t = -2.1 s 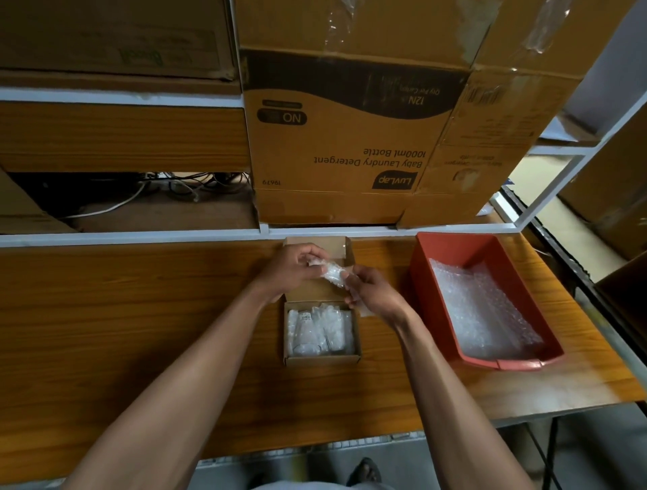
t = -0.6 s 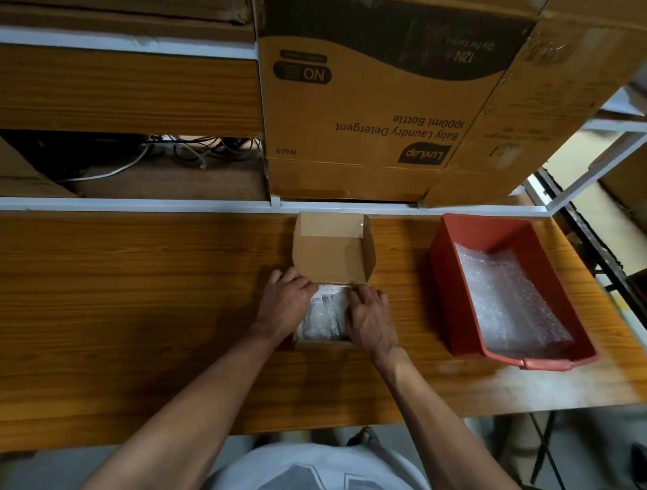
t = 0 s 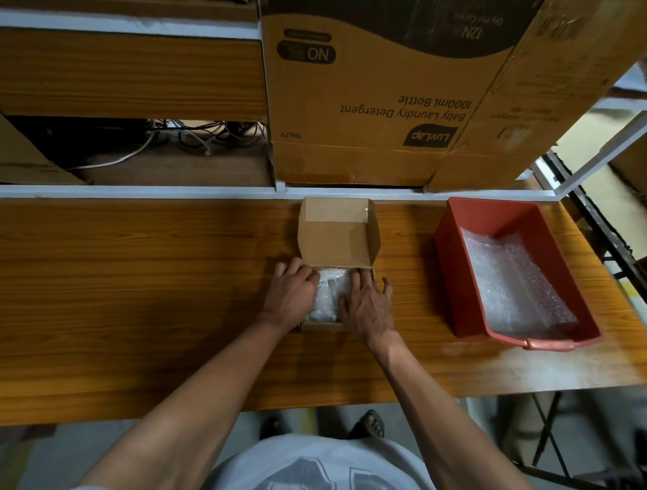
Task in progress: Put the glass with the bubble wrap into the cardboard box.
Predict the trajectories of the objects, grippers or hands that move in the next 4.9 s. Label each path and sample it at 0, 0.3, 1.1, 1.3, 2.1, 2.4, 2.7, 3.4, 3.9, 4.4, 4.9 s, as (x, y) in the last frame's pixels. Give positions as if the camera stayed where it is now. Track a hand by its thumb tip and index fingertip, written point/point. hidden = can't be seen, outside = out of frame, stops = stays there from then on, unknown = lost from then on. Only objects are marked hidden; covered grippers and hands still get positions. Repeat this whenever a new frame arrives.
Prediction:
bubble wrap sheet: (516, 281) (516, 281) (516, 281) (516, 281) (516, 281) (516, 281) (516, 281) (516, 281) (516, 281) (516, 281) (519, 247)
left hand: (306, 290)/(310, 282) (313, 288)/(311, 283) (316, 296)/(314, 277) (317, 296)/(317, 278) (324, 299)/(328, 275) (321, 299)/(319, 279) (321, 300)/(322, 276) (312, 301)/(313, 289) (408, 267)/(416, 251) (516, 277)/(508, 258) (545, 247)/(510, 247)
right hand: (341, 292)/(353, 275) (325, 287)/(353, 270) (325, 293)/(343, 270) (324, 293)/(343, 270) (326, 297)/(348, 272) (327, 298)/(352, 273) (330, 301)/(353, 280) (339, 299)/(356, 276) (461, 268)/(462, 252) (552, 293)/(548, 291) (535, 274)/(524, 263)

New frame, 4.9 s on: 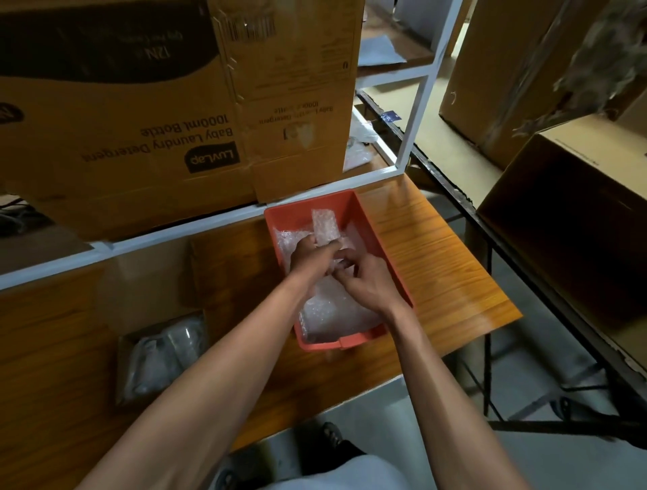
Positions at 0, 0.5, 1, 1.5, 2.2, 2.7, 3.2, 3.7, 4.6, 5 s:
bubble wrap sheet: (330, 242) (304, 258) (268, 277) (218, 294) (172, 305) (172, 297) (185, 316) (182, 313) (170, 318) (176, 311)
left hand: (343, 237)/(328, 243) (292, 236)/(312, 238) (238, 255)/(250, 256) (163, 268)/(176, 264) (136, 294)/(136, 290) (129, 301)/(130, 296) (114, 301)/(133, 306) (131, 310)/(129, 291) (123, 319)/(117, 300) (128, 320)/(130, 301)
right hand: (336, 269)/(330, 259) (334, 233)/(328, 241) (290, 258)/(296, 261) (240, 286)/(242, 286) (177, 287)/(200, 302) (182, 292)/(194, 287) (217, 291)/(198, 296) (188, 299)/(199, 276) (170, 321)/(192, 290) (181, 307)/(197, 293)

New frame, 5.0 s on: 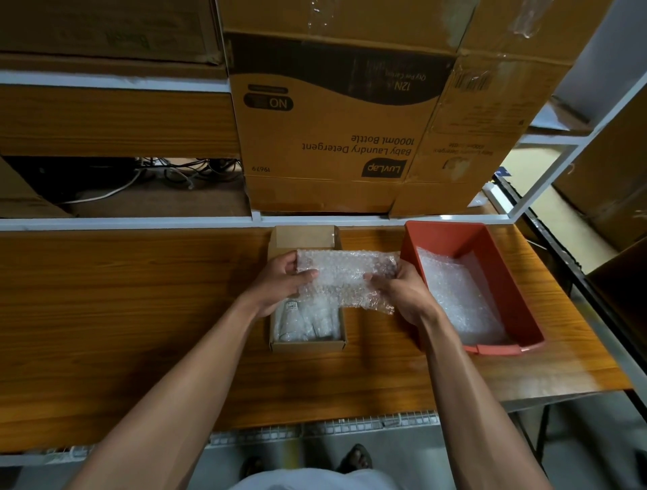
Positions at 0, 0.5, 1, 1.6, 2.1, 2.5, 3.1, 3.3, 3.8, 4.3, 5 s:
bubble wrap sheet: (346, 280) (346, 283) (340, 279) (313, 312) (308, 336) (308, 337) (299, 337) stops
left hand: (317, 275)/(315, 261) (310, 287)/(314, 271) (309, 265)/(315, 275) (291, 310)/(291, 303) (287, 338)/(292, 335) (294, 345)/(291, 338) (284, 340)/(290, 331) (281, 339)/(284, 334) (281, 337)/(283, 328) (279, 335)/(282, 332) (280, 350)/(279, 341)
right hand: (364, 276)/(370, 270) (382, 295)/(372, 279) (362, 277)/(365, 273) (345, 311)/(338, 308) (328, 332)/(329, 334) (326, 342)/(324, 330) (320, 350)/(303, 334) (318, 351)/(302, 334) (307, 343)/(300, 338) (313, 344)/(302, 335) (322, 357)/(304, 341)

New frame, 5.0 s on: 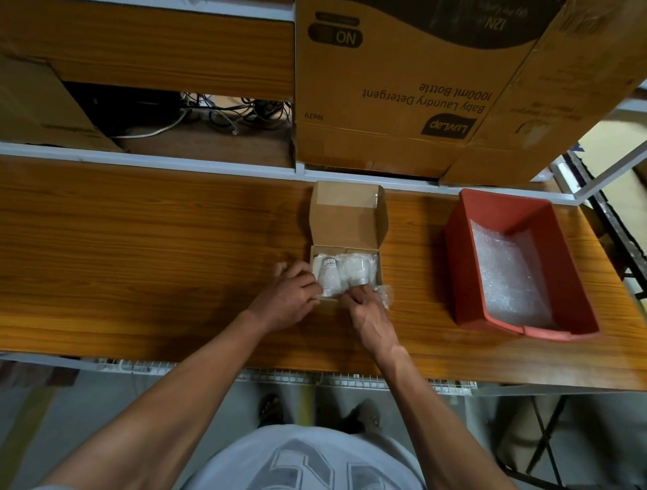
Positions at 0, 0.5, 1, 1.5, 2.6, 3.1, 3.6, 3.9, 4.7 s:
bubble wrap sheet: (333, 294) (335, 294) (361, 296) (365, 293) stops
left hand: (318, 304)/(317, 294) (324, 306)/(321, 294) (358, 311)/(361, 294) (352, 305)/(364, 295) (350, 302)/(371, 295) (351, 307)/(372, 298) (340, 307)/(367, 296) (340, 306)/(362, 299) (343, 305)/(361, 294)
right hand: (357, 316)/(341, 298) (350, 314)/(347, 296) (370, 311)/(373, 298) (380, 300)/(365, 272) (372, 295)/(366, 260) (370, 292)/(365, 257) (371, 295)/(369, 264) (376, 299)/(374, 294) (377, 306)/(381, 299)

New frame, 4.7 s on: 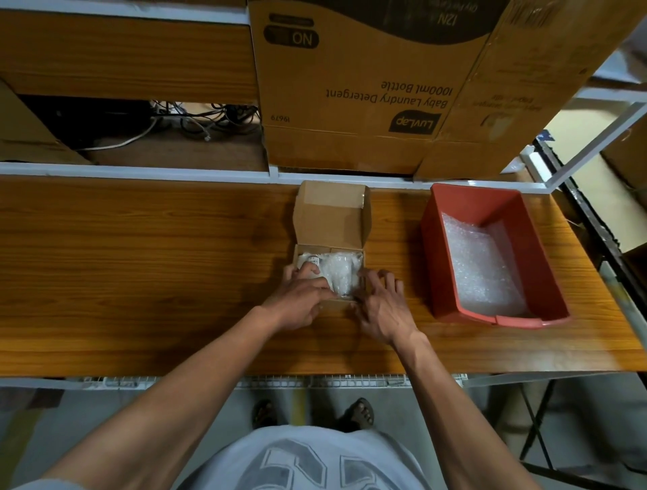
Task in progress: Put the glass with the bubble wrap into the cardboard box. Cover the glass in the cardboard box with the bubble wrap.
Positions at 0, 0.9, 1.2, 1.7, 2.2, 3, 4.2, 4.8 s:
bubble wrap sheet: (342, 293) (338, 292) (339, 293) (341, 292) (328, 292) (339, 293) hidden hidden
left hand: (319, 306)/(337, 294) (327, 276)/(330, 253) (325, 276)/(329, 252) (332, 277)/(332, 251) (305, 276)/(301, 269) (327, 281)/(322, 273) (470, 247)/(477, 236) (472, 245)/(473, 229)
right hand: (353, 306)/(357, 297) (350, 286)/(356, 263) (346, 286)/(356, 255) (361, 271)/(356, 253) (358, 273)/(356, 256) (356, 290)/(364, 292) (489, 278)/(494, 261) (514, 274)/(506, 272)

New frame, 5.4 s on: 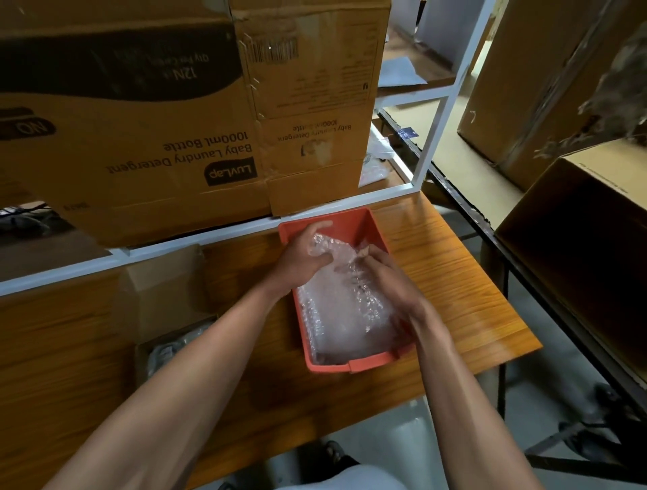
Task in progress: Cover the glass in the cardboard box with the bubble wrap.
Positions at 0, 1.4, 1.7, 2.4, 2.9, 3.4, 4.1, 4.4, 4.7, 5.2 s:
bubble wrap sheet: (347, 288) (143, 327) (138, 357) (149, 354) (178, 365) (172, 365) (181, 358) stops
left hand: (334, 255)/(334, 226) (95, 353)/(98, 311) (97, 347)/(76, 309) (114, 347)/(115, 360) (138, 367)/(126, 350) (134, 369)/(124, 348) (175, 382)/(153, 354) (174, 380)/(158, 351) (175, 378)/(157, 359) (162, 381)/(157, 356)
right hand: (359, 257)/(355, 264) (171, 302)/(190, 293) (173, 340)/(201, 299) (175, 328)/(188, 325) (212, 334)/(222, 340) (158, 381)/(188, 347) (191, 368)/(210, 341) (194, 365)/(194, 357) (199, 364)/(211, 341) (208, 360)/(206, 352)

